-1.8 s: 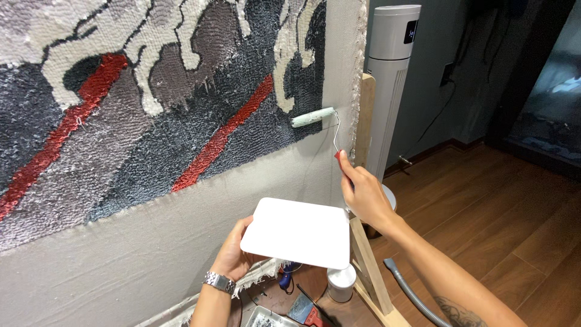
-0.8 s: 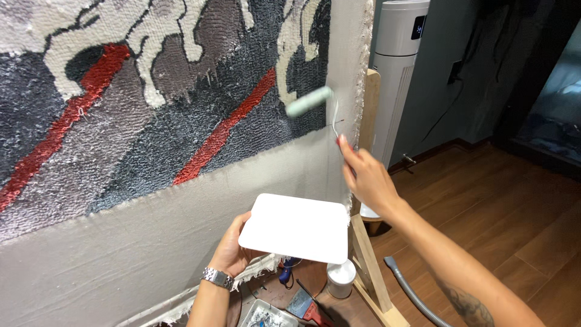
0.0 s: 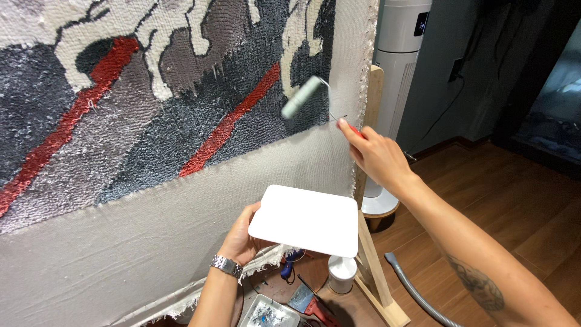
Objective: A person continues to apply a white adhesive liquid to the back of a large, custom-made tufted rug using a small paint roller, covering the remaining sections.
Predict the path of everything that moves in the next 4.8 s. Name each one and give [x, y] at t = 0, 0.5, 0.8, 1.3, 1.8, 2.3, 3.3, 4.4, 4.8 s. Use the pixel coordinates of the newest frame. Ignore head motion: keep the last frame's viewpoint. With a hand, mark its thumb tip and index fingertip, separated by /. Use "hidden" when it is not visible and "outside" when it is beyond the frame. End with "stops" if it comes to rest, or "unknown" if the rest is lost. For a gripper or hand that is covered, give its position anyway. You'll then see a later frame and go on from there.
small paint roller with red handle: [329, 104] [357, 92] [305, 88] [301, 94] [335, 85] [341, 81] [300, 109] [310, 153] [266, 158]
white rectangular tray: [305, 221] [303, 223] [304, 218] [303, 218] [302, 220] [301, 217] [271, 236] [210, 239] [213, 244]
left hand: [260, 202]/[274, 214] [259, 205]/[273, 217] [258, 201]/[272, 212] [255, 201]/[270, 211] [255, 204]/[267, 210] [256, 202]/[267, 208] [213, 216]/[240, 222] [128, 238]/[161, 247] [129, 250]/[159, 257]
right hand: [355, 148]/[340, 124] [404, 116]/[380, 105] [353, 108]/[328, 102] [351, 113]/[327, 109] [392, 97]/[357, 93] [393, 89]/[362, 85] [365, 99]/[314, 106] [336, 158]/[333, 171] [287, 163]/[282, 168]

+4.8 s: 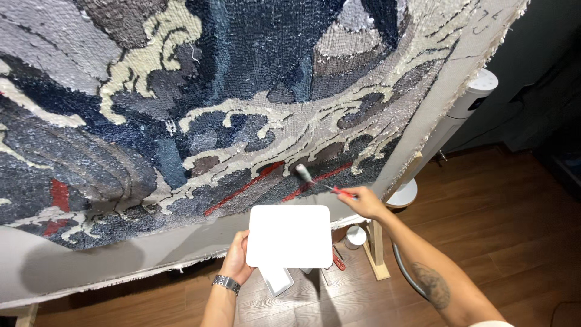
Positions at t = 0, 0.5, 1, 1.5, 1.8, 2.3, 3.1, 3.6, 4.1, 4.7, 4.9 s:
small paint roller with red handle: [325, 185] [353, 181] [363, 177] [340, 180] [384, 178] [377, 179] [377, 178] [377, 183] [396, 196] [388, 200] [391, 200]
white rectangular tray: [290, 236] [297, 235] [307, 231] [310, 235] [322, 227] [328, 228] [343, 225] [342, 225] [355, 224] [366, 223] [368, 220]
left hand: [249, 230]/[263, 238] [259, 232]/[273, 234] [269, 232]/[283, 232] [272, 238]/[287, 238] [284, 227]/[298, 227] [289, 228]/[304, 229] [308, 223]/[318, 222] [306, 222]/[317, 222] [317, 219]/[328, 220] [326, 216]/[337, 218] [330, 212]/[340, 214]
right hand: [338, 197]/[334, 192] [363, 191]/[360, 188] [378, 188]/[373, 185] [357, 189]/[351, 186] [399, 187]/[391, 188] [392, 187]/[385, 186] [390, 187]/[386, 185] [395, 190]/[390, 188] [423, 199]/[411, 190] [415, 202]/[404, 192] [419, 203]/[408, 192]

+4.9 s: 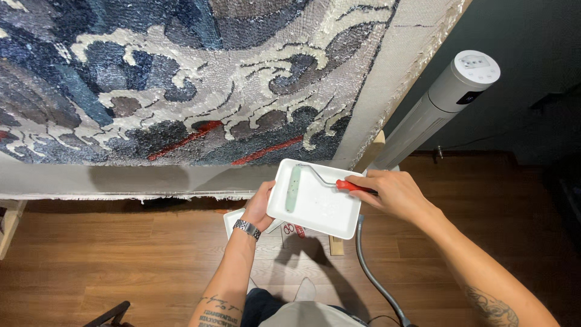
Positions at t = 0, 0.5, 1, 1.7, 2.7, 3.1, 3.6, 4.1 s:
small paint roller with red handle: [325, 183] [334, 173] [347, 172] [371, 134] [376, 135] [350, 131] [349, 129] [352, 134]
white rectangular tray: [315, 199] [312, 196] [315, 188] [314, 195] [312, 198] [311, 198] [308, 196] [299, 194]
left hand: [277, 183]/[289, 187] [275, 183]/[283, 187] [276, 176]/[287, 180] [277, 183]/[288, 188] [274, 186]/[286, 192] [272, 186]/[285, 191] [270, 185]/[283, 189] [261, 186]/[273, 189]
right hand: [350, 192]/[347, 179] [360, 190]/[353, 175] [378, 179]/[380, 200] [403, 154]/[396, 143] [404, 156]/[399, 146] [378, 149]/[370, 138] [373, 151]/[368, 138] [370, 161]/[368, 147]

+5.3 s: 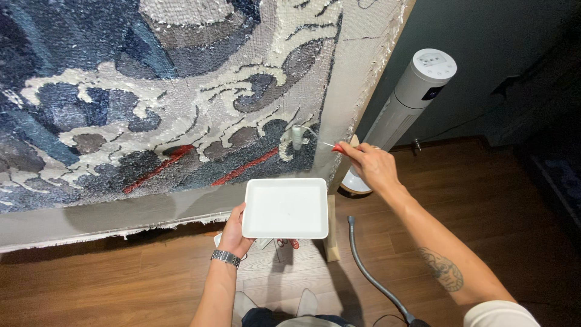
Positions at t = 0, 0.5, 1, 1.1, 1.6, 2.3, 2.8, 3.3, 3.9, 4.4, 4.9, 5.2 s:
small paint roller with red handle: [321, 142] [316, 142] [309, 144] [322, 142] [305, 144] [315, 149] [321, 122] [317, 152] [318, 114] [315, 131] [336, 149] [309, 134]
white rectangular tray: [286, 208] [282, 210] [279, 212] [277, 210] [272, 211] [252, 209] [246, 202] [244, 199] [242, 199] [242, 200] [245, 200] [247, 198]
left hand: [245, 205]/[258, 205] [242, 206]/[256, 207] [239, 209]/[252, 209] [236, 208]/[250, 208] [232, 211]/[243, 213] [211, 213]/[220, 217] [205, 202]/[215, 205] [204, 198]/[216, 201] [201, 199]/[212, 201] [202, 199]/[211, 203] [206, 199]/[217, 201] [207, 198]/[218, 200]
right hand: [350, 158]/[340, 146] [343, 160]/[334, 149] [333, 162]/[326, 150] [344, 162]/[339, 149] [325, 166]/[324, 154] [315, 176]/[319, 185] [308, 154]/[309, 165] [309, 179]/[312, 191] [307, 148]/[308, 159] [310, 161]/[319, 170] [340, 177]/[351, 185] [315, 163]/[322, 171]

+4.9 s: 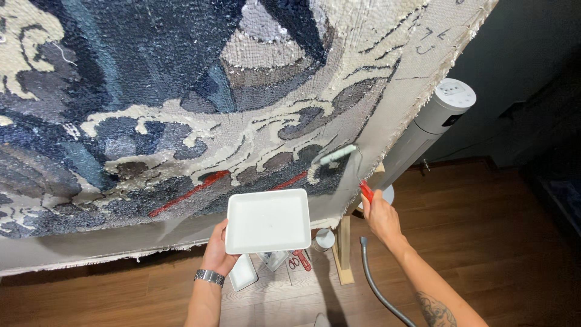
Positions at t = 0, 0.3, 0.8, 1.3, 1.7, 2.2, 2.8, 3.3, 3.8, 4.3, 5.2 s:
small paint roller with red handle: [358, 170] [333, 155] [330, 158] [320, 158] [337, 164] [324, 198] [295, 213] [308, 217] [309, 218] [315, 216] [319, 169]
white rectangular tray: [268, 221] [270, 220] [264, 222] [257, 222] [261, 222] [271, 224] [285, 225] [280, 226] [289, 224] [284, 217] [282, 223]
left hand: [229, 220]/[240, 222] [230, 220]/[241, 221] [225, 222]/[235, 226] [217, 225]/[227, 227] [220, 221]/[234, 220] [232, 221]/[246, 222] [243, 219]/[258, 222] [237, 222]/[251, 226] [249, 219]/[260, 223] [243, 216]/[257, 218] [242, 223]/[256, 224]
right hand: [362, 198]/[373, 205] [339, 184]/[346, 192] [330, 188]/[338, 197] [333, 183]/[344, 187] [352, 192]/[364, 193] [348, 215]/[363, 215] [316, 220]/[330, 217] [333, 221]/[347, 218] [330, 224]/[351, 230] [340, 215]/[360, 236] [337, 204]/[340, 195]

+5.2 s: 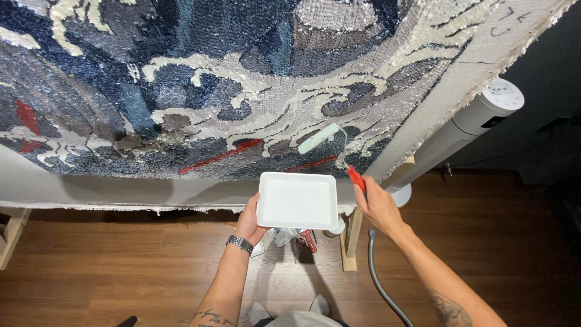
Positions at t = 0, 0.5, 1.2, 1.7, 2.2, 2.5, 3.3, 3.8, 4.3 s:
small paint roller with red handle: [343, 153] [347, 152] [343, 146] [323, 143] [296, 141] [327, 146] [295, 154] stops
white rectangular tray: [297, 201] [291, 202] [292, 202] [286, 202] [273, 204] [272, 204] [248, 209] [231, 210] [239, 210]
left hand: [258, 194]/[272, 198] [253, 197]/[265, 201] [255, 196]/[268, 199] [249, 196]/[263, 198] [235, 199]/[250, 201] [233, 201]/[248, 202] [207, 210]/[223, 209] [188, 212]/[204, 212] [198, 210]/[214, 211]
right hand: [356, 189]/[360, 182] [361, 184]/[365, 174] [369, 171]/[370, 160] [349, 165]/[351, 155] [324, 164]/[324, 153] [352, 170]/[354, 160] [303, 184]/[308, 175] [295, 189]/[301, 182] [294, 186]/[303, 177]

